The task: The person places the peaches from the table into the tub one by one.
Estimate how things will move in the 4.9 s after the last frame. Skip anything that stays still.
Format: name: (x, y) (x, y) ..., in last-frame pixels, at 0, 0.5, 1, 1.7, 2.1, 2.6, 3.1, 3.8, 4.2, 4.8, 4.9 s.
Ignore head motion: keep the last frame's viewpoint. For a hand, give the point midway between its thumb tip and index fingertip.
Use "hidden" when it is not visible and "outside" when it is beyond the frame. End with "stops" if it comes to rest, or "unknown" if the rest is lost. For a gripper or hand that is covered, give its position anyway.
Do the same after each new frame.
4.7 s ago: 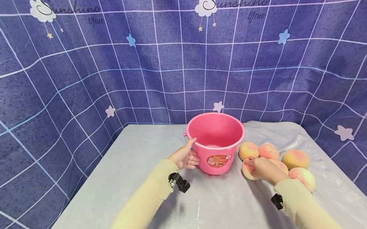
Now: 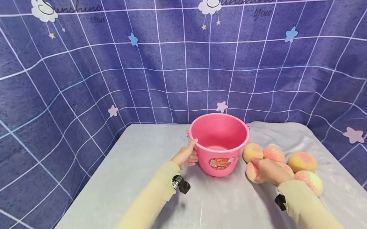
pink and cream speckled peach: (255, 172) (255, 171) (255, 169) (257, 165) (260, 160) (262, 154) (264, 153) (265, 153) (265, 150) (267, 146) (266, 145)
right hand: (249, 169) (250, 171) (251, 170) (252, 165) (254, 161) (258, 154) (259, 152) (261, 151) (260, 149) (261, 146) (260, 145)

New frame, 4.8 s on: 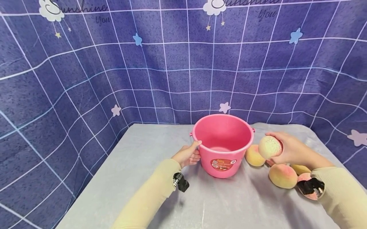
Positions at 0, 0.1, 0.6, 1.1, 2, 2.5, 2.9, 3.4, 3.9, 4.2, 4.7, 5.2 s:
pink and cream speckled peach: (270, 147) (269, 146) (268, 141) (267, 134) (262, 137) (253, 134) (250, 133) (247, 131) (243, 130) (240, 130) (234, 130) (232, 130)
right hand: (264, 147) (263, 146) (262, 142) (261, 135) (254, 138) (247, 134) (244, 133) (240, 132) (236, 130) (233, 130) (228, 130) (226, 130)

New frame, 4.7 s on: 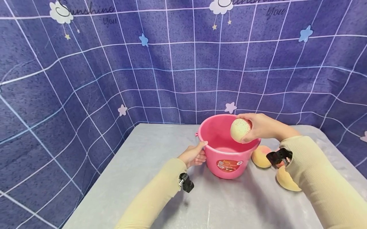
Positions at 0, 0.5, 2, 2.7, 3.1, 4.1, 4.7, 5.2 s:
pink and cream speckled peach: (241, 130) (238, 131) (227, 134) (225, 136) (228, 137) (228, 137) (218, 149) (218, 149)
right hand: (234, 130) (232, 131) (222, 135) (220, 137) (224, 139) (222, 139) (225, 139) (230, 135)

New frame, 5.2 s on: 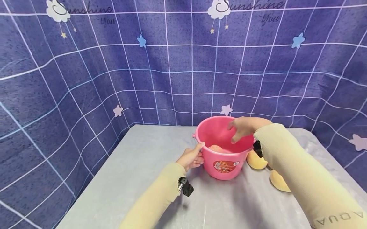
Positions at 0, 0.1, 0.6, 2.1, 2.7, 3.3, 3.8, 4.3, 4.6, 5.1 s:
right hand: (226, 137) (229, 135) (247, 135) (253, 145) (251, 151) (249, 154) (250, 157) stops

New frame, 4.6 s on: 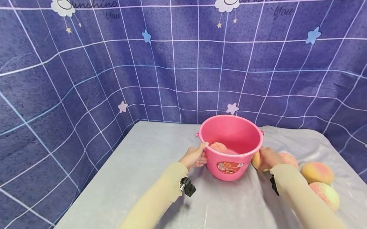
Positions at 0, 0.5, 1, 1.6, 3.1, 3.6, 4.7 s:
yellow peach with pink blush: (259, 160) (259, 160) (260, 158) (263, 154) (274, 140) (274, 132) (271, 127)
right hand: (256, 161) (257, 161) (258, 160) (260, 155) (273, 140) (271, 133) (269, 127)

